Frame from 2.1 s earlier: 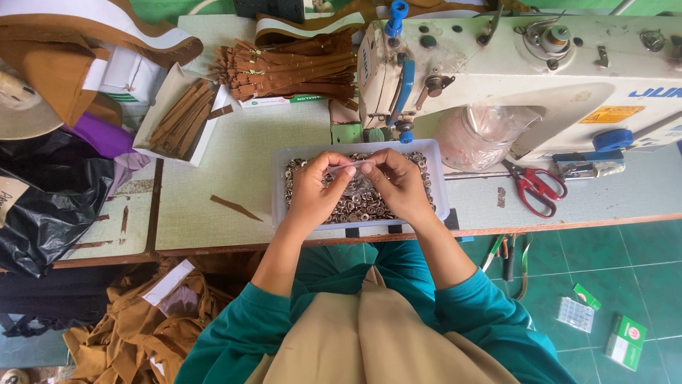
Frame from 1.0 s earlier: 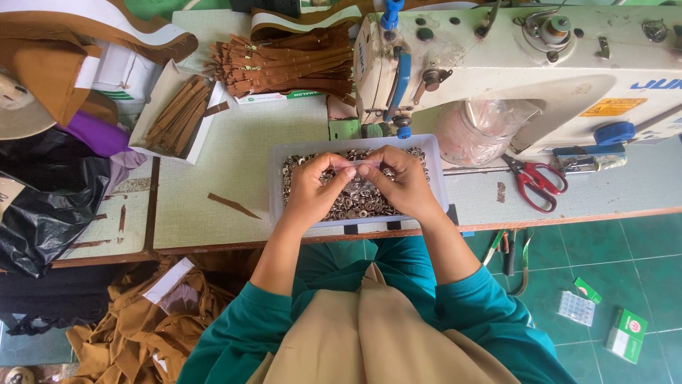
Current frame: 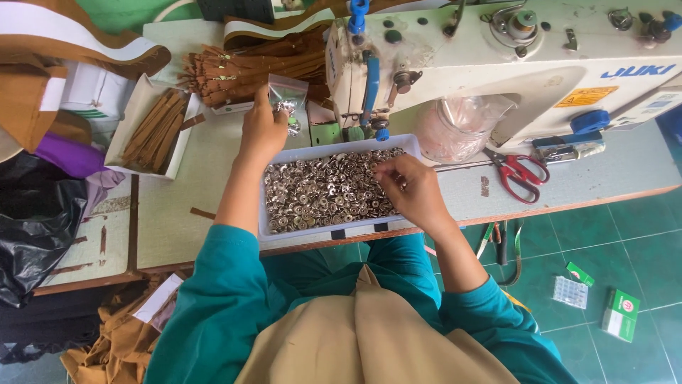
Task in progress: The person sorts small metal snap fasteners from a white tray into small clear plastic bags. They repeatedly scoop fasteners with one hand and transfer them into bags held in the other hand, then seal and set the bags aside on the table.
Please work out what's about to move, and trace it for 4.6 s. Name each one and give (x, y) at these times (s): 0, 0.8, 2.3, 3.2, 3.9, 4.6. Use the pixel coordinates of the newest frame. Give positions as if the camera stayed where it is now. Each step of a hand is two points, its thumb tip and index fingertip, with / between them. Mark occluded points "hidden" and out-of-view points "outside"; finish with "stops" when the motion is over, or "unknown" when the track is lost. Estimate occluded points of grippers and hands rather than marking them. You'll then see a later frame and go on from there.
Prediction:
small clear plastic bag of snap fasteners: (287, 105) (285, 124) stops
small clear plastic zip bag: hidden hidden (390, 164) (303, 174) (318, 172) (321, 179)
left hand: (283, 114)/(271, 89) (339, 189)/(342, 181) (355, 181)/(343, 147) (321, 201)/(280, 139) (319, 176)/(310, 158) (323, 185)/(320, 163)
right hand: (379, 175)/(377, 170) (387, 282)/(392, 278) (399, 158)/(402, 158) (325, 174)/(326, 173) (322, 176)/(325, 164) (330, 172)/(322, 176)

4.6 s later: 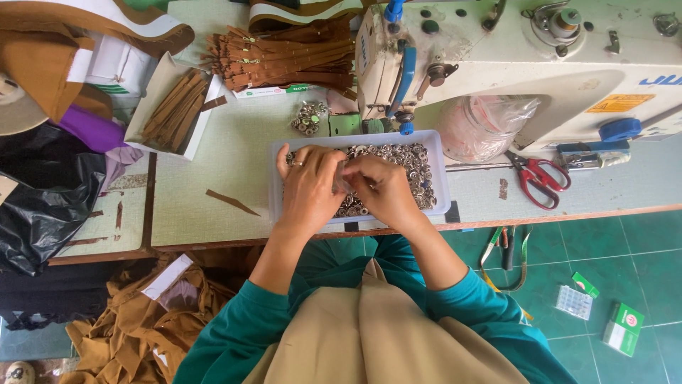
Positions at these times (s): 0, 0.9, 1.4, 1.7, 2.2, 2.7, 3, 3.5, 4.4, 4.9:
left hand: (341, 183)/(341, 160) (352, 181)/(339, 152) (358, 186)/(344, 151) (359, 188)/(345, 152) (361, 188)/(345, 156) (356, 184)/(343, 149) (352, 185)/(345, 147) (355, 184)/(347, 151) (353, 180)/(340, 145) (357, 185)/(346, 149)
right hand: (351, 171)/(343, 174) (390, 174)/(385, 167) (373, 188)/(366, 185) (381, 170)/(374, 165) (353, 173)/(341, 172) (369, 200)/(359, 179) (376, 189)/(368, 187) (363, 163)/(354, 153) (367, 196)/(360, 181) (377, 177)/(366, 177)

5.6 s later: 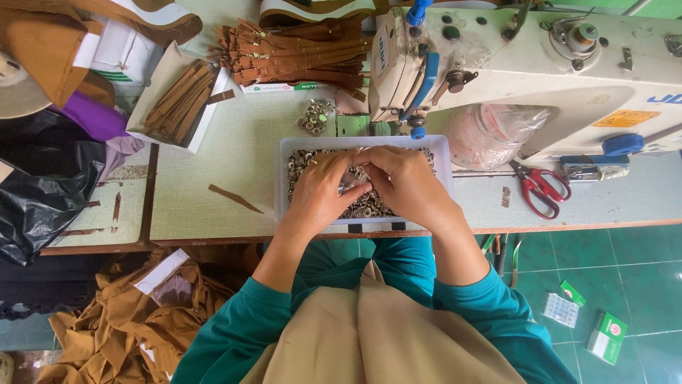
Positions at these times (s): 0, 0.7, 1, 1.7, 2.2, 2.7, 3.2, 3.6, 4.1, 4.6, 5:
small clear plastic zip bag: (354, 176) (347, 160) (352, 166) (348, 175) (345, 170) (354, 169) (340, 175) (347, 177) (344, 182) (345, 176) (343, 182)
left hand: (367, 187)/(358, 151) (364, 175)/(345, 139) (361, 180)/(353, 142) (361, 181)/(353, 151) (367, 180)/(350, 136) (369, 187)/(331, 124) (360, 194)/(350, 139) (361, 186)/(352, 162) (365, 197)/(357, 167) (371, 190)/(350, 160) (372, 192)/(347, 165)
right hand: (368, 162)/(354, 160) (377, 201)/(371, 192) (379, 182)/(371, 183) (357, 159)/(344, 158) (380, 163)/(356, 164) (361, 160)/(363, 165) (353, 190)/(352, 195) (406, 190)/(400, 175) (390, 183)/(384, 184) (379, 157)/(370, 147) (351, 174)/(339, 167)

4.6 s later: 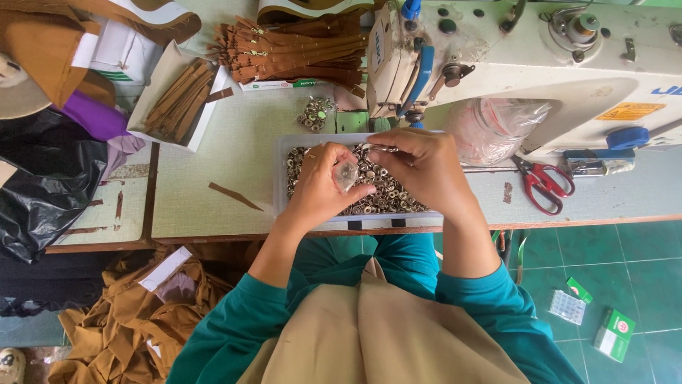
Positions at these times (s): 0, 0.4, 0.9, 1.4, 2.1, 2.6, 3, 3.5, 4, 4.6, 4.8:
small clear plastic zip bag: (345, 174) (343, 179) (341, 173) (341, 170) (350, 170) (351, 164) (352, 167) (350, 170) (337, 153) (346, 157) (346, 159)
left hand: (371, 187)/(350, 157) (372, 189)/(347, 162) (367, 181)/(347, 160) (367, 181)/(346, 157) (367, 188)/(355, 153) (366, 184)/(355, 146) (367, 184)/(357, 147) (368, 183)/(356, 144) (353, 168)/(333, 130) (361, 176)/(340, 132) (362, 177)/(341, 136)
right hand: (379, 154)/(369, 144) (350, 171)/(338, 165) (344, 164)/(337, 162) (357, 167)/(346, 168) (389, 177)/(385, 162) (382, 182)/(377, 181) (370, 154)/(360, 148) (365, 157)/(355, 155) (378, 195)/(370, 187) (375, 153)/(364, 153) (358, 154)/(347, 154)

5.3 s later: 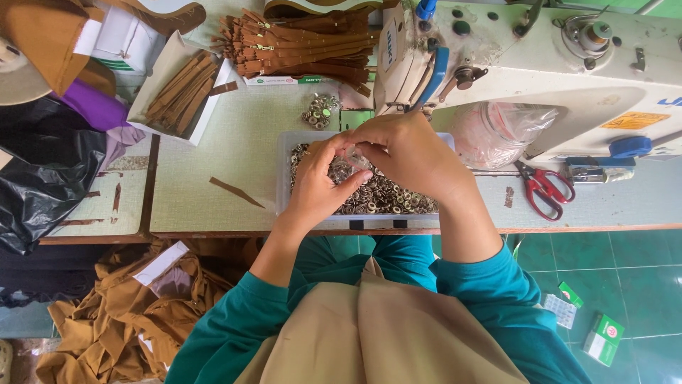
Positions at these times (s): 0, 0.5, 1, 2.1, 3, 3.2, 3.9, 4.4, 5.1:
small clear plastic zip bag: (351, 162) (344, 160) (345, 149) (358, 165) (358, 165) (358, 168) stops
left hand: (368, 173)/(352, 135) (364, 171)/(343, 127) (325, 155)/(327, 115) (349, 157)/(355, 152) (352, 156)/(350, 152) (352, 157)/(350, 153) (348, 157)/(348, 157) (351, 157)/(348, 157) (360, 163)/(350, 169)
right hand: (357, 143)/(345, 144) (358, 166)/(352, 163) (368, 144)/(358, 147) (365, 149)/(365, 150) (371, 153)/(373, 154) (364, 153)/(367, 153) (362, 156)/(365, 155) (371, 157)/(375, 159) (378, 163)/(382, 165)

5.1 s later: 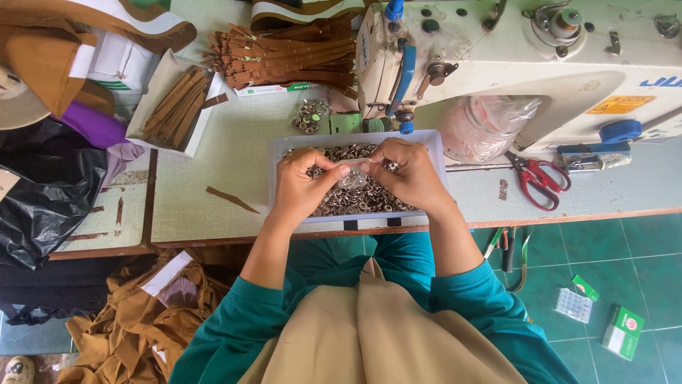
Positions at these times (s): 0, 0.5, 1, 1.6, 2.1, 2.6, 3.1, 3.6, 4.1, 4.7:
small clear plastic zip bag: (353, 174) (323, 112) (315, 115) stops
empty small clear plastic bag: hidden hidden hidden (517, 116) (366, 174) (338, 167) (334, 171) (335, 171) (332, 167) (348, 157)
left hand: (345, 167)/(337, 173) (318, 100)/(309, 106) (323, 124)/(314, 125) (355, 170)/(350, 156) (362, 176)/(371, 169) (337, 165)/(335, 170) (335, 175)/(342, 144) (330, 186)/(338, 135) (327, 183)/(335, 139) (321, 165)/(332, 153)
right hand: (364, 166)/(368, 167) (358, 197)/(356, 177) (378, 175)/(374, 166) (515, 106)/(511, 107) (373, 168)/(368, 168) (352, 170)/(348, 166) (348, 178)/(341, 179) (337, 191)/(337, 186) (341, 180)/(335, 182) (368, 164)/(365, 163)

